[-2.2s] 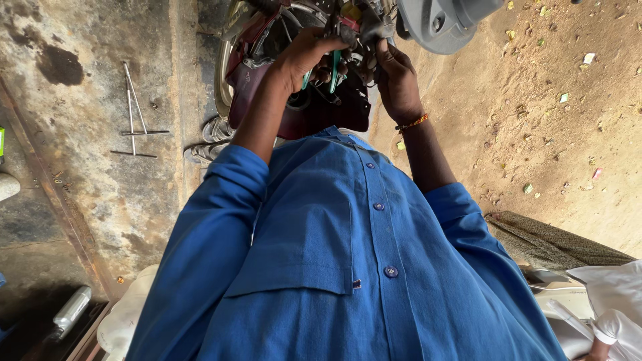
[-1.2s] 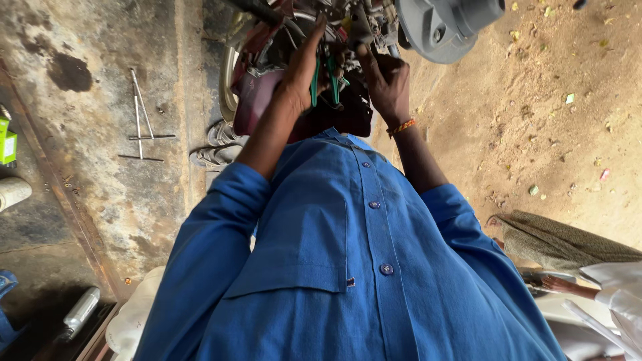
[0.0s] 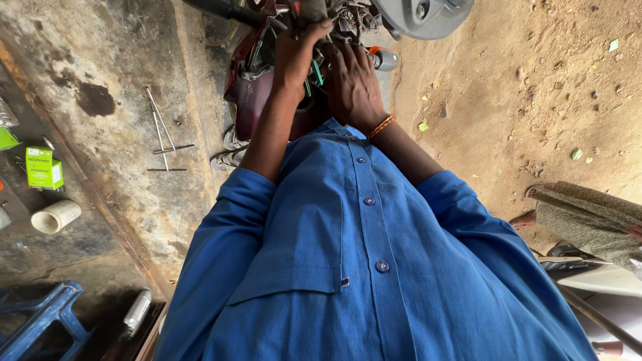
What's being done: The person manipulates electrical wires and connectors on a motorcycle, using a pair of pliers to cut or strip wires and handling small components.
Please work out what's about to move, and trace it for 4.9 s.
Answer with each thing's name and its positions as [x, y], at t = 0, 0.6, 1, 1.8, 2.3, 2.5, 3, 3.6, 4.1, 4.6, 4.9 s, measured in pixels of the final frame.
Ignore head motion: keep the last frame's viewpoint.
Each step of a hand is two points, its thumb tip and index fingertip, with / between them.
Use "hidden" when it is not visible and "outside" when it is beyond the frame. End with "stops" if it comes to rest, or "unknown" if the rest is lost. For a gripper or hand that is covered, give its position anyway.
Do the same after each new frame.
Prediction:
green-handled wire stripper pliers: [312, 70] [289, 75] [274, 74] [306, 45] [324, 29] [331, 30] [349, 33] [344, 26] [345, 26] [351, 24] [350, 30]
motorcycle wiring harness with connectors: [336, 25] [335, 46] [335, 42] [372, 52] [371, 52] [371, 52] [367, 56] [368, 55] [376, 49] [368, 59] [363, 62]
left hand: [327, 28]/[325, 31] [292, 38]/[298, 50] [302, 70]/[292, 71] [365, 17]/[370, 2] [364, 18]/[366, 7] [372, 28]/[383, 3] [378, 25]/[380, 7] [367, 8]/outside [362, 20]/[358, 9] [372, 16]/[368, 5] [373, 22]/[368, 10]
right hand: [326, 73]/[331, 43] [373, 46]/[383, 11] [380, 42]/outside [397, 52]/[423, 23] [407, 38]/[413, 34] [407, 34]/[418, 26] [411, 30]/[415, 24] [403, 28]/[400, 24] [396, 34]/[404, 21] [370, 34]/[372, 9] [366, 30]/[360, 4]

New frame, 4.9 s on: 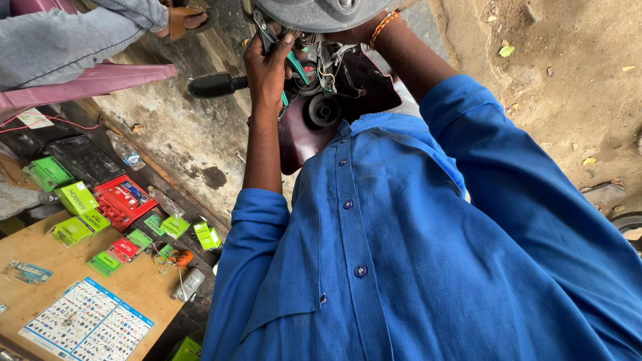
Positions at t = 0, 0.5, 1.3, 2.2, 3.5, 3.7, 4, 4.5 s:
green-handled wire stripper pliers: [281, 55] [268, 100] [300, 109] [285, 95] [309, 116] [307, 114] [309, 116] [292, 131]
motorcycle wiring harness with connectors: [323, 62] [322, 63] [309, 52] [301, 52] [289, 67] [285, 69] [284, 70] [309, 55]
left hand: [291, 36]/[287, 28] [274, 81]/[268, 70] [301, 94]/[303, 93] [277, 87]/[281, 82] [300, 105]/[306, 107] [294, 102]/[299, 100] [290, 99]/[299, 97] [280, 122]/[286, 119]
right hand: [316, 33]/[300, 17] [336, 53]/[338, 49] [324, 45]/[325, 50] [334, 25]/[339, 31] [334, 46]/[337, 31] [308, 118]/[305, 93] [300, 126]/[297, 92] [337, 95]/[333, 72]

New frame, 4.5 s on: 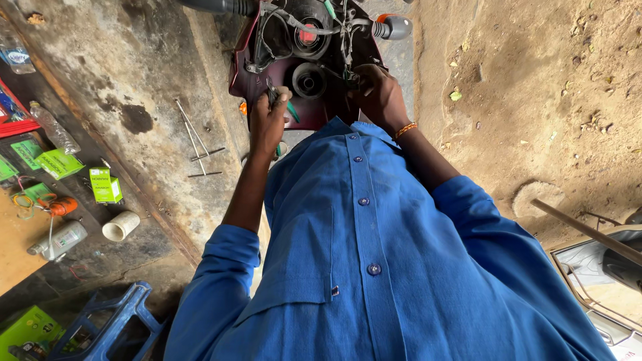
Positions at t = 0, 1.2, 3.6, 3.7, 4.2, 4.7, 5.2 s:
green-handled wire stripper pliers: [277, 104] [250, 54] outside stops
left hand: [285, 95]/[290, 94] [246, 29]/[267, 32] [425, 82]/[394, 93] [427, 88]/[400, 101] [415, 181]/[412, 193] [374, 282]/[373, 291] [269, 328]/[245, 344]
right hand: [352, 94]/[357, 71] [423, 79]/[432, 56] unknown

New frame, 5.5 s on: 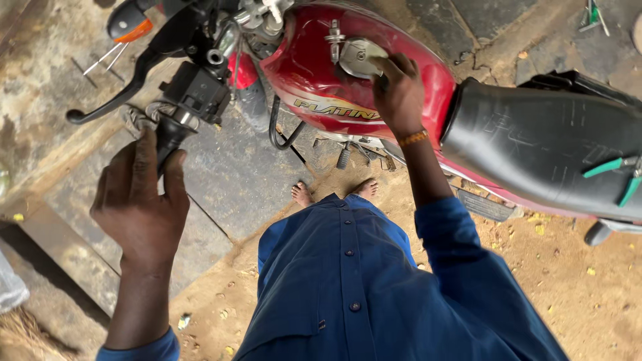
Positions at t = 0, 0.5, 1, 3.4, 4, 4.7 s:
small metal bolts: [335, 40] [335, 40] [342, 42] hidden [480, 236] [457, 245]
left hand: [181, 153]/[151, 134] [155, 140]/[121, 120] [355, 47]/[341, 24] unknown
right hand: [380, 77]/[376, 61] [357, 70]/[356, 44] [377, 85]/[383, 75] [411, 302]/[403, 300] [396, 299]/[390, 300] outside

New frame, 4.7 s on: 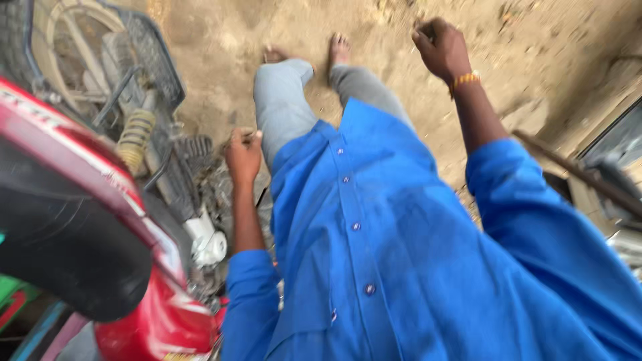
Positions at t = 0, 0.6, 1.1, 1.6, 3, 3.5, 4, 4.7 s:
small metal bolts: [248, 136] [290, 35] outside outside hidden hidden hidden hidden
left hand: [260, 138]/[253, 139] [313, 2]/[306, 1] outside outside [220, 125]/[223, 129] [210, 155]/[206, 156] [214, 156]/[217, 153] [301, 36]/[301, 20]
right hand: [417, 45]/[423, 43] outside unknown

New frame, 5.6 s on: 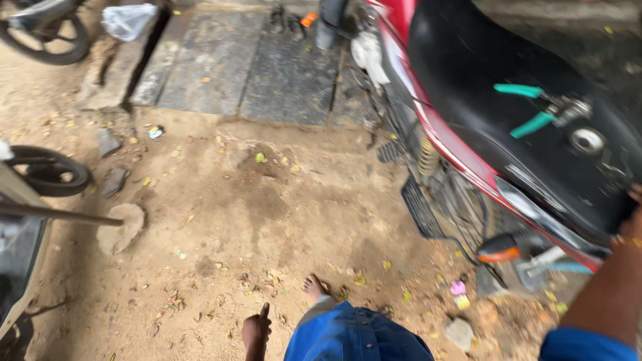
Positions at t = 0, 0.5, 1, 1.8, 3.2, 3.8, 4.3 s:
left hand: [270, 301]/[270, 321] [170, 314]/[171, 306] [214, 214]/[235, 204] [206, 182]/[206, 188] outside outside outside
right hand: outside/[637, 139] [423, 181]/[420, 185] [255, 196]/[233, 212] [212, 118]/[211, 134] outside outside outside

